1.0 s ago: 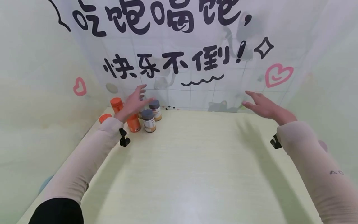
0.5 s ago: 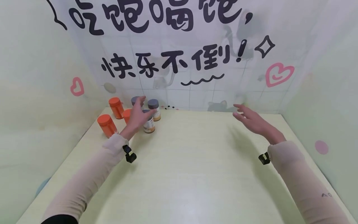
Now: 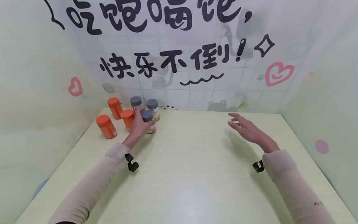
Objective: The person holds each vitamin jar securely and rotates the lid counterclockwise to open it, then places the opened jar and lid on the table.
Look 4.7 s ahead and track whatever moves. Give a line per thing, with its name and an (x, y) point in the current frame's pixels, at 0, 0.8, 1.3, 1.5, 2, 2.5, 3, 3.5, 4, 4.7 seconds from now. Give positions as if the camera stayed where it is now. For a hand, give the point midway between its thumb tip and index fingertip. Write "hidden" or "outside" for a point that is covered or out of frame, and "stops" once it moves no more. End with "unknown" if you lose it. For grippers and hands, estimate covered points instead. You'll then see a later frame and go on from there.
vitamin jar with white label: (149, 124) (156, 126) (168, 130) (174, 132) (186, 137) (197, 142) (200, 147) stops
gray jar lid with red inside: (147, 115) (154, 117) (169, 121) (176, 124) (191, 130) (203, 136) (206, 141) stops
left hand: (144, 114) (152, 121) (166, 126) (172, 129) (186, 135) (197, 143) (199, 148) stops
right hand: (223, 118) (215, 128) (210, 129) (208, 130) (202, 129) (198, 131) (198, 140) (202, 142) stops

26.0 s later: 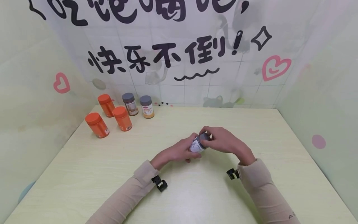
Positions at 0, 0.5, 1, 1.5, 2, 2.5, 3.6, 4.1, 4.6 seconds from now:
vitamin jar with white label: (196, 146) (197, 145) (197, 143) (204, 129) (222, 120) (234, 120) stops
gray jar lid with red inside: (204, 139) (206, 139) (215, 130) (236, 117) (258, 114) (262, 116) (258, 118) (253, 123) (250, 127)
left hand: (196, 148) (196, 148) (196, 146) (202, 127) (219, 116) (231, 117) (225, 121) (209, 126) (199, 130)
right hand: (195, 139) (198, 140) (206, 131) (227, 118) (252, 109) (257, 110) (251, 114) (247, 120) (246, 124)

